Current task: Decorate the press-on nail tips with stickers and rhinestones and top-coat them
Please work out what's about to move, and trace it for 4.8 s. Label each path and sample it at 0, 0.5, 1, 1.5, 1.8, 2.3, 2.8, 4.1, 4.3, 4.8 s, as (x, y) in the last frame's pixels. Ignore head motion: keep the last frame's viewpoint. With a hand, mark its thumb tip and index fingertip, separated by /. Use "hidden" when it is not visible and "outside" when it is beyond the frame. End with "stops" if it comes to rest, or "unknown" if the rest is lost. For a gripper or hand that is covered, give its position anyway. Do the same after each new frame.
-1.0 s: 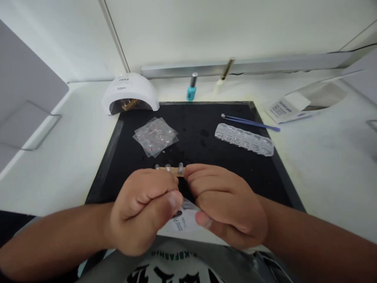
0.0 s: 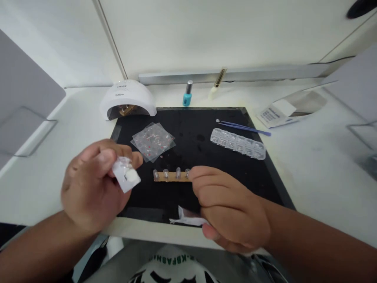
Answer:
white foil wipe packet: (190, 218) (187, 199) (181, 218) (252, 243) (293, 250) (283, 233) (297, 230) (196, 205) (196, 205) (193, 203)
torn strip of packet wrapper: (125, 174) (153, 179) (148, 160) hidden outside outside hidden hidden hidden hidden
left hand: (144, 141)/(135, 178) (175, 166)/(189, 173) (194, 157)/(197, 154) unknown
right hand: (239, 231)/(247, 232) (225, 204)/(234, 203) (258, 223)/(267, 247) (359, 271)/outside outside outside outside (254, 210)/(259, 233) (253, 211)/(260, 234) (251, 212)/(255, 235)

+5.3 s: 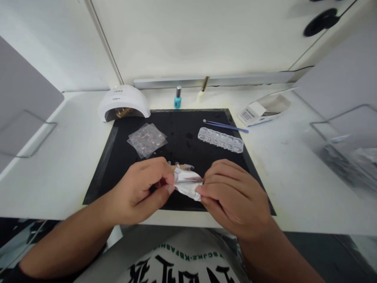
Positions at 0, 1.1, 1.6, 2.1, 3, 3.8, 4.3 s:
white foil wipe packet: (188, 183) (249, 177) (356, 160) hidden hidden hidden hidden
small white wipe pad: hidden hidden hidden (168, 157) (187, 164) (194, 165) (192, 165)
right hand: (233, 187)/(233, 199) (305, 188)/(306, 208) outside outside (223, 199)/(217, 173) (219, 198)/(216, 173) (219, 197)/(216, 172)

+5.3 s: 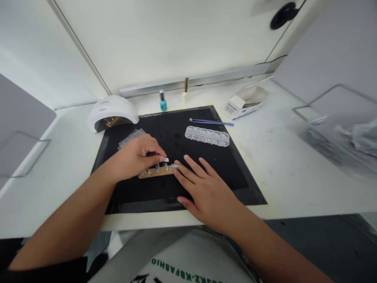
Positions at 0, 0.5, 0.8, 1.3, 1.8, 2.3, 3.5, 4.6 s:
small white wipe pad: (166, 160) (169, 172) (169, 172) (168, 167) (167, 165) (166, 166) (159, 169) (158, 171)
left hand: (199, 157)/(200, 161) (204, 170)/(206, 173) (202, 170)/(206, 173) (200, 163)/(202, 167) (198, 160)/(200, 167) (199, 162)/(200, 167) (192, 166)/(192, 170) (191, 167)/(192, 171)
right hand: (211, 195)/(206, 172) (201, 209)/(202, 181) (195, 199)/(198, 174) (194, 195)/(199, 170) (194, 195)/(198, 169) (194, 195)/(198, 170) (188, 202)/(193, 175) (181, 200)/(189, 172)

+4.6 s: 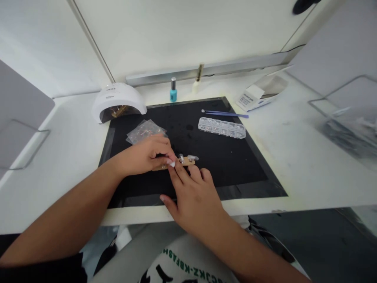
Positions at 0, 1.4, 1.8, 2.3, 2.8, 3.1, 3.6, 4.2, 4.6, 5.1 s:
small white wipe pad: (171, 164) (160, 164) (164, 168) (163, 164) (155, 157) (152, 166) (154, 168) (152, 164) (156, 169) (150, 162)
left hand: (207, 160)/(208, 164) (196, 158)/(197, 164) (198, 163)/(199, 168) (196, 160)/(198, 165) (189, 153)/(190, 156) (187, 160)/(187, 166) (188, 162)/(190, 166) (186, 158)/(187, 163) (189, 163)/(190, 168) (185, 156)/(186, 161)
right hand: (196, 194)/(202, 165) (193, 198)/(198, 168) (188, 195)/(193, 167) (188, 196)/(193, 167) (188, 195)/(192, 166) (190, 198)/(194, 168) (184, 202)/(189, 172) (181, 197)/(187, 169) stops

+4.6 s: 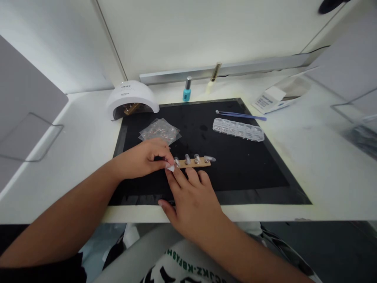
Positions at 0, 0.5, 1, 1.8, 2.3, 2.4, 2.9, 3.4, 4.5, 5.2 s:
small white wipe pad: (171, 168) (165, 161) (167, 162) (166, 161) (170, 164) (170, 165) (168, 164) (164, 155) (181, 117) (175, 112)
left hand: (204, 163)/(205, 169) (200, 157)/(201, 162) (200, 158)/(203, 163) (197, 158)/(197, 163) (201, 165)/(202, 167) (201, 165)/(203, 167) (201, 161)/(200, 166) (197, 153)/(197, 159) (222, 110)/(221, 113) (201, 98)/(198, 91)

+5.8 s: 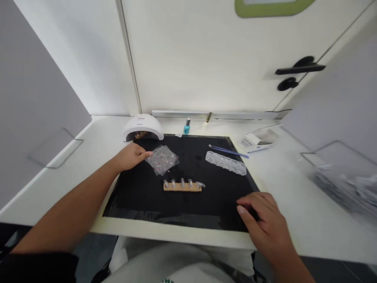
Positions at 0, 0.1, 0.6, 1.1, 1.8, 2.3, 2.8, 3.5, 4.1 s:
purple-blue tweezers: (229, 152) (229, 152) (229, 152) (225, 153) (231, 149) (219, 157) (214, 169) (209, 178) (231, 168)
left hand: (187, 153)/(169, 158) (189, 154)/(172, 160) (188, 158)/(182, 155) (188, 161)/(188, 154) (188, 160)/(188, 155) (190, 156)/(190, 152) (207, 163)/(212, 158) (224, 179)/(225, 178) (229, 176)/(229, 176)
right hand: (271, 206)/(271, 207) (272, 207)/(271, 208) (282, 175)/(283, 162) (258, 155)/(260, 151) (265, 151)/(263, 154) (254, 158)/(252, 162) (245, 170)/(232, 169) (241, 180)/(236, 183) (267, 177)/(250, 169)

